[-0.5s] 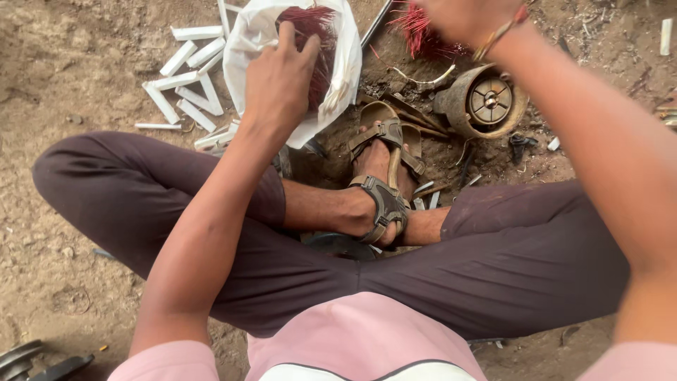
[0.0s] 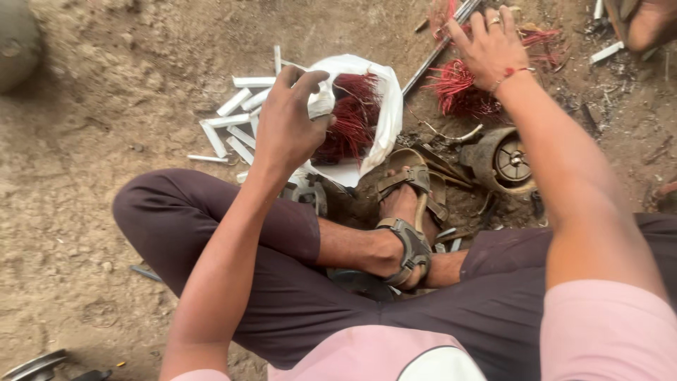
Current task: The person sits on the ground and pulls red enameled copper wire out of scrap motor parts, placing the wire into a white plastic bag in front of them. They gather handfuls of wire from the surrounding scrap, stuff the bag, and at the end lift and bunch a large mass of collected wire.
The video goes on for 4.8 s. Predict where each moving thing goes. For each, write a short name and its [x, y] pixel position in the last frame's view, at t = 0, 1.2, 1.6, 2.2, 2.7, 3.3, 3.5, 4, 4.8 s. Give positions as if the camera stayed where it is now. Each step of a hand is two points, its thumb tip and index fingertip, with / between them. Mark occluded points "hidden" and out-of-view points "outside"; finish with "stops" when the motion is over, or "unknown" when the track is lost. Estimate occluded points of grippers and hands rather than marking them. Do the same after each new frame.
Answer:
white plastic bag: [344, 116] [324, 128] stops
large bundle of red copper wire: [508, 40] [653, 173] [578, 169] [463, 200] [421, 164] [452, 177] [444, 163] [268, 83] [449, 144]
small bunch of red copper wire: hidden hidden hidden hidden hidden hidden [381, 201] [452, 153] [496, 159]
left hand: [332, 118]/[324, 74] [631, 197]/outside [616, 208]/[624, 154] [486, 215]/[469, 178] [394, 155]/[391, 128] [424, 172]/[425, 134] [410, 159]/[413, 126] [210, 54]/[243, 78] [438, 138]/[451, 105]

